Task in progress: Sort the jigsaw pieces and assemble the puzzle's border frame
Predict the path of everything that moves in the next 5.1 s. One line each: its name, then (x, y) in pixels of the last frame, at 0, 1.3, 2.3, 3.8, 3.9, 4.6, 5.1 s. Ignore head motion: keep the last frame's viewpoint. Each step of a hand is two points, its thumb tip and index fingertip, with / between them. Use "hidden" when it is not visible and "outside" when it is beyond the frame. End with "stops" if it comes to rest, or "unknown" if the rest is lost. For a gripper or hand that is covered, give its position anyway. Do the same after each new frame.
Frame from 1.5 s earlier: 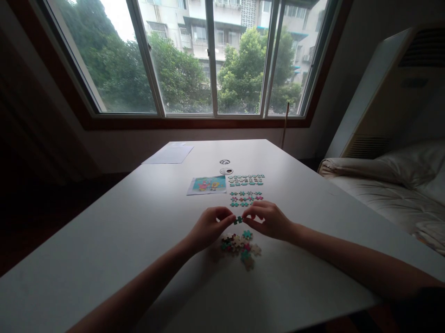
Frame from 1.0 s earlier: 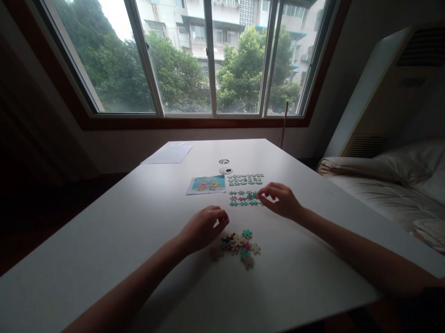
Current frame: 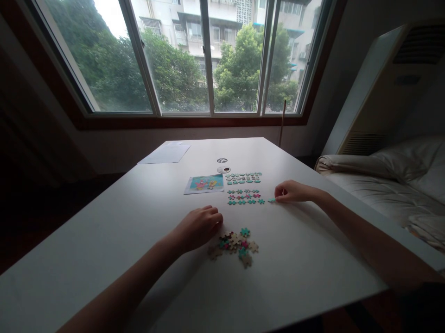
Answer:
teal jigsaw piece: (245, 232) (246, 227) (241, 224) (258, 182) (258, 182) (276, 195) (275, 199)
left hand: (219, 223)/(219, 227) (228, 229)/(234, 234) (239, 227)/(237, 233) (223, 225)/(237, 222) (223, 225)/(235, 223) (220, 222)/(221, 221) (218, 222)/(219, 224)
right hand: (277, 200)/(278, 201) (249, 235)/(245, 226) (245, 224)/(243, 220) (265, 186)/(264, 185) (265, 186)/(264, 185) (281, 196)/(282, 196) (279, 201)/(276, 200)

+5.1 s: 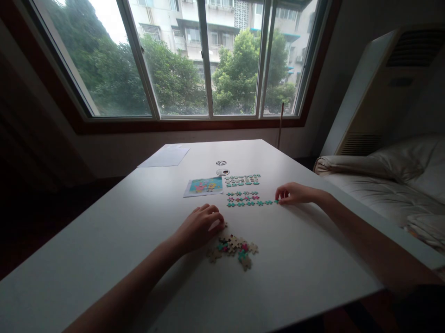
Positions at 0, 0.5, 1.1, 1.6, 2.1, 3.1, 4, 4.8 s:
yellow-green jigsaw piece: hidden hidden (240, 219) (242, 223) (264, 183) (267, 187) (265, 194) (265, 193)
left hand: (223, 225)/(223, 227) (222, 222)/(222, 225) (240, 214)/(238, 222) (243, 217)/(239, 224) (227, 220)/(226, 224) (229, 234)/(232, 233) (231, 240)/(233, 239) (238, 220)/(238, 225)
right hand: (280, 204)/(277, 202) (277, 198)/(274, 198) (248, 220)/(247, 216) (249, 225)/(248, 224) (271, 186)/(270, 185) (271, 188)/(271, 189) (271, 192)/(269, 192) (247, 224)/(246, 222)

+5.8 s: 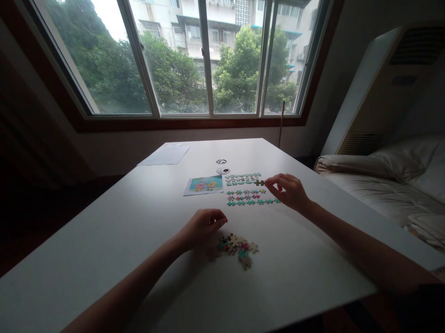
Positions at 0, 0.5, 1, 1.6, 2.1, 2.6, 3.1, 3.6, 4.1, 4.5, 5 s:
dark multicolored jigsaw piece: (259, 183) (261, 181) (265, 186) (271, 190) (271, 191) (271, 191) (272, 189) stops
pink jigsaw piece: hidden hidden hidden hidden hidden hidden hidden (237, 223) (241, 220) (250, 197) (261, 183)
left hand: (224, 221)/(226, 224) (224, 223)/(226, 226) (223, 224)/(225, 226) (223, 224)/(226, 227) (222, 227)/(225, 231) (233, 250)/(238, 240) (231, 235)/(236, 240) (235, 223)/(237, 226) (239, 223)/(239, 227) (230, 220)/(233, 221) (224, 228)/(227, 232)
right hand: (268, 186)/(267, 185) (270, 183)/(269, 182) (271, 186)/(270, 187) (276, 190)/(275, 190) (277, 190)/(275, 191) (277, 190)/(275, 190) (263, 198)/(262, 199) (247, 218)/(245, 218) (246, 222)/(244, 220) (258, 199)/(256, 199) (268, 186)/(266, 185)

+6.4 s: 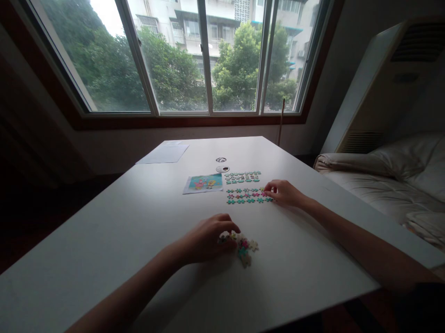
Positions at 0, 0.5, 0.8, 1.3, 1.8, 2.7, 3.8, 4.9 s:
pink and teal jigsaw piece: (244, 243) (242, 236) (241, 231) (239, 224) (238, 217) (257, 182) (272, 195) hidden
left hand: (234, 244)/(241, 236) (239, 248)/(245, 245) (240, 247)/(240, 244) (237, 228)/(235, 225) (237, 224)/(235, 218) (231, 249)/(228, 240) (229, 248)/(230, 239) (232, 245)/(229, 241)
right hand: (267, 193)/(266, 194) (262, 198)/(260, 199) (259, 201)/(258, 202) (251, 215)/(249, 216) (246, 219)/(245, 219) (265, 185)/(264, 185) (278, 194)/(278, 194) (260, 204)/(258, 206)

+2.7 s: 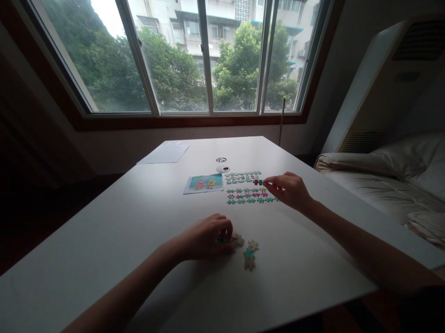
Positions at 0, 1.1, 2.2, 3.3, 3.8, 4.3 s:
pink and teal jigsaw piece: (258, 182) (273, 195) hidden (273, 193) stops
green jigsaw piece: hidden hidden hidden (240, 220) (256, 185) (262, 181)
left hand: (232, 249)/(229, 240) (230, 248)/(231, 240) (233, 245)/(230, 242) (238, 216)/(234, 223) (230, 229)/(235, 233) (229, 232)/(236, 230)
right hand: (266, 185)/(265, 185) (279, 194)/(279, 194) (261, 204)/(259, 206) (245, 223)/(243, 222) (263, 187)/(262, 187) (269, 183)/(267, 183)

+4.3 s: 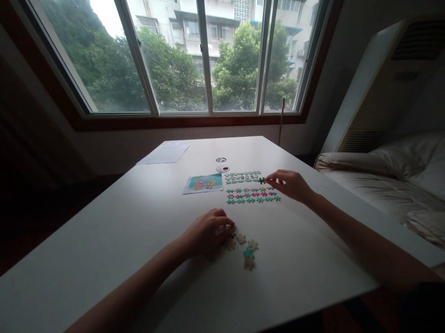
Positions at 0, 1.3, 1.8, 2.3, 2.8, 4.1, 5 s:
green jigsaw piece: (262, 180) (277, 187) stops
teal jigsaw piece: hidden hidden hidden (230, 220) (239, 216) (257, 185) (260, 177)
yellow and dark jigsaw piece: hidden hidden hidden (233, 232) (233, 232) (232, 233) (222, 221)
left hand: (229, 231)/(236, 229) (229, 231)/(234, 231) (228, 232)/(235, 231) (229, 218)/(230, 222) (237, 211)/(233, 221) (225, 228)/(234, 233) (217, 220)/(220, 221)
right hand: (269, 183)/(268, 182) (277, 186)/(275, 186) (278, 187)/(276, 187) (265, 191)/(262, 192) (243, 223)/(240, 212) (261, 192)/(260, 185) (263, 179)/(264, 178)

